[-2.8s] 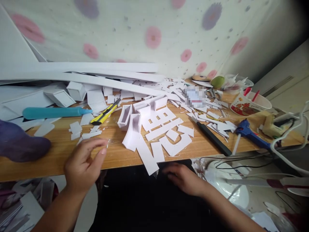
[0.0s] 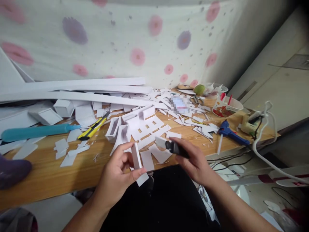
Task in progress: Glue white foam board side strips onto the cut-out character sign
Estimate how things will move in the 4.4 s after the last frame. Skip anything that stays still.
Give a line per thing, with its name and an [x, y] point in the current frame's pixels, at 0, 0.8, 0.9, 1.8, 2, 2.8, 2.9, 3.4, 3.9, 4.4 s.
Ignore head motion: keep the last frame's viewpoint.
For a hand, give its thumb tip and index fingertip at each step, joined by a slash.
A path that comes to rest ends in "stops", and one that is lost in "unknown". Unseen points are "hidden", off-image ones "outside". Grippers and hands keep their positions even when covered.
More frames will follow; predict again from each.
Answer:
small white foam board strip: [137, 157] [139, 165] [139, 165] [141, 173] [141, 176] [142, 178] [142, 177] [137, 166] [131, 156] [126, 150]
black utility knife: [178, 150] [160, 166] [160, 169] [163, 165] [163, 160] [165, 164] [164, 162] [194, 134] [204, 141] [204, 141]
left hand: [145, 165]/[134, 145] [145, 184]/[139, 153] [146, 184]/[139, 154] [147, 189]/[142, 156] [147, 195]/[142, 159] [148, 196]/[144, 161] [147, 195]/[144, 160] [142, 176]/[135, 151] [126, 160]/[133, 160] [104, 164]/[106, 158]
right hand: [177, 154]/[170, 139] [150, 177]/[153, 167] [150, 177]/[154, 167] [153, 174]/[156, 163] [155, 170]/[157, 160] [155, 173]/[158, 161] [156, 173]/[159, 162] [189, 135]/[192, 130] [139, 163]/[135, 150] [132, 151]/[129, 151]

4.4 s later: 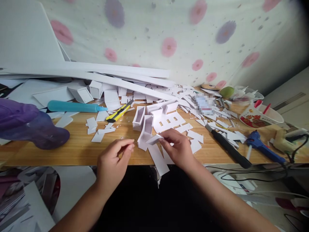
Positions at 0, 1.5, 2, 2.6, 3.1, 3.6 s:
small white foam board strip: [154, 139] [142, 145] stops
right hand: [160, 140]/[157, 140] [145, 145]/[144, 147] [142, 147]/[144, 148] [144, 148]/[146, 149] stops

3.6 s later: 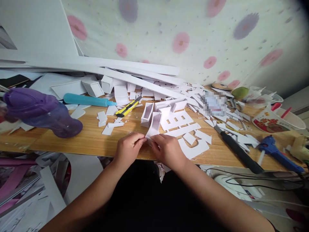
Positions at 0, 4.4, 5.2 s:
small white foam board strip: [149, 139] hidden [158, 139]
right hand: [153, 142]/[154, 146] [217, 92]/[219, 90] unknown

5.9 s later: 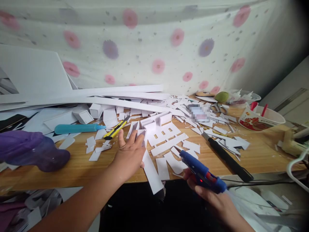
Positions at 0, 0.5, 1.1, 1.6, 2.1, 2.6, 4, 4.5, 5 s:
small white foam board strip: [139, 159] [138, 158] [152, 154] [149, 153] [149, 153] [149, 154] [148, 158] stops
blue hot glue gun: [202, 171] [192, 170] [189, 184] [186, 188] [185, 186] [183, 190] [189, 182] [191, 178] [190, 180]
left hand: [143, 162]/[143, 152] [145, 159]/[138, 160] [148, 155]/[143, 157] [148, 159]/[143, 164] [147, 158]/[142, 165] [146, 158]/[141, 167] [145, 161]/[140, 169] [144, 161]/[141, 166] [143, 161]/[141, 166]
right hand: [194, 186]/[186, 173] [191, 188]/[180, 181] [178, 195]/[176, 195] [176, 194]/[178, 200] [173, 189]/[182, 199] [169, 189]/[180, 199] [174, 184]/[177, 193] [177, 182]/[177, 188] [175, 184]/[178, 193]

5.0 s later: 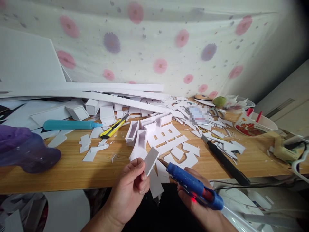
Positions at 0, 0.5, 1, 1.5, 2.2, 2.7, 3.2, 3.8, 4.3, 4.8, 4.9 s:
small white foam board strip: [151, 161] [150, 162] [147, 168] [147, 171] [146, 170] [146, 167] [147, 169] [156, 185] [146, 174] [139, 164] [142, 164]
blue hot glue gun: [195, 185] [197, 184] [200, 179] [198, 178] [199, 180] [201, 181] [204, 185] [211, 188] [256, 157] [257, 152] [257, 156]
left hand: [147, 164]/[142, 169] [146, 165]/[141, 172] [141, 166]/[137, 172] [144, 168]/[137, 174] [142, 168]/[136, 173] [139, 164]/[135, 169] [140, 169]/[135, 172] [151, 179]/[144, 183] unknown
right hand: [180, 189]/[182, 198] [180, 188]/[184, 194] [186, 195]/[184, 194] [189, 196]/[188, 201] [190, 199]/[191, 202] [192, 201]/[193, 204] [195, 204]/[195, 202] [200, 206]/[199, 209] [242, 158]/[237, 157] [264, 159]/[262, 152] [253, 155]/[251, 151]

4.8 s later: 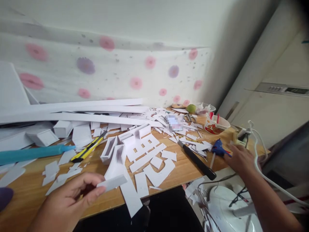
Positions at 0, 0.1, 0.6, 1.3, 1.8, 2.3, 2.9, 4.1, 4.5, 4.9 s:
small white foam board strip: [112, 184] [114, 182] [115, 176] [113, 181] [113, 183] [112, 184] [112, 184] stops
left hand: [102, 184]/[96, 187] [107, 182]/[101, 182] [110, 177]/[112, 178] [101, 188]/[105, 188] [103, 187]/[106, 189] stops
right hand: [224, 153]/[223, 148] [213, 152]/[212, 149] [125, 174]/[112, 173] [120, 183]/[116, 183] [119, 184]/[116, 186] [118, 184]/[116, 188] [117, 185]/[114, 189] [116, 187]/[107, 185] stops

